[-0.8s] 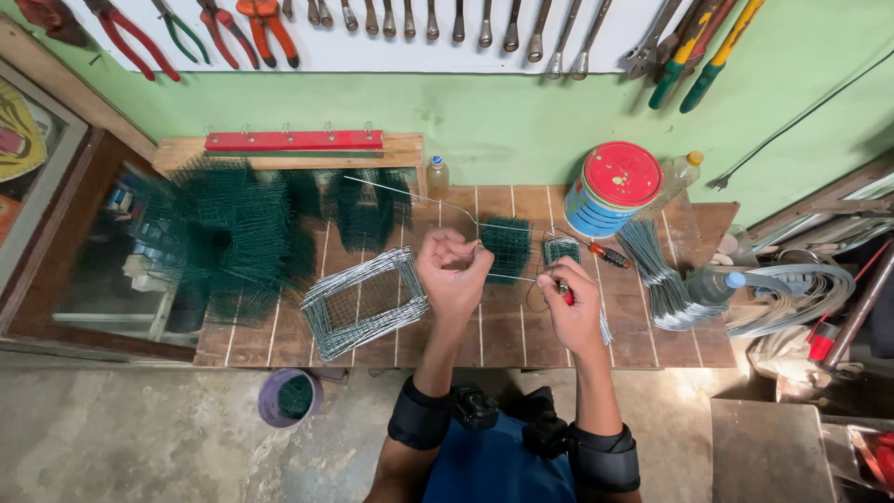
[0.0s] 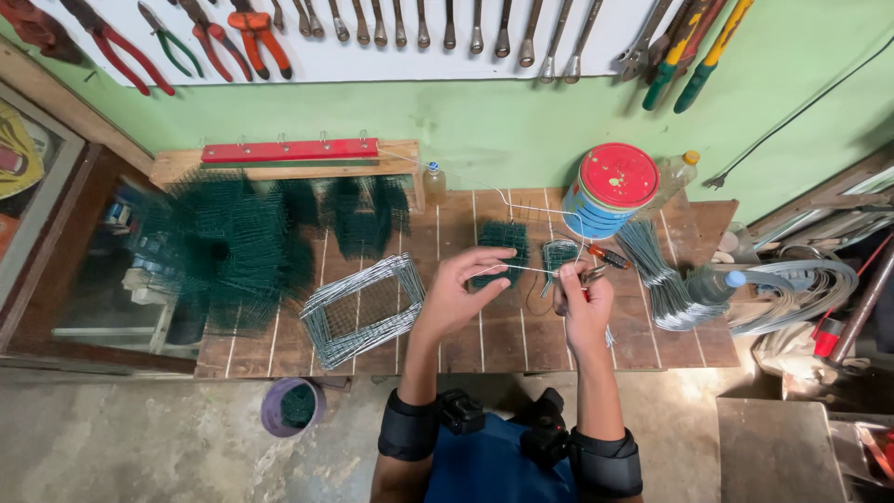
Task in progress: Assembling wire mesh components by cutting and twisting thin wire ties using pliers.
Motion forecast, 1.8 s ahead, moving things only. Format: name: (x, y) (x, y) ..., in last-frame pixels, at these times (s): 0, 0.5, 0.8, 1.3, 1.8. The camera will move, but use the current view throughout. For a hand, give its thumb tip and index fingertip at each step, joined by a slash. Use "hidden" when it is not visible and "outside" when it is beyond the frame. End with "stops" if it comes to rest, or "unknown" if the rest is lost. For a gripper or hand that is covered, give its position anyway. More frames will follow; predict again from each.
left hand: (506, 282)/(511, 252) (502, 272)/(505, 250) (499, 263)/(501, 248) stops

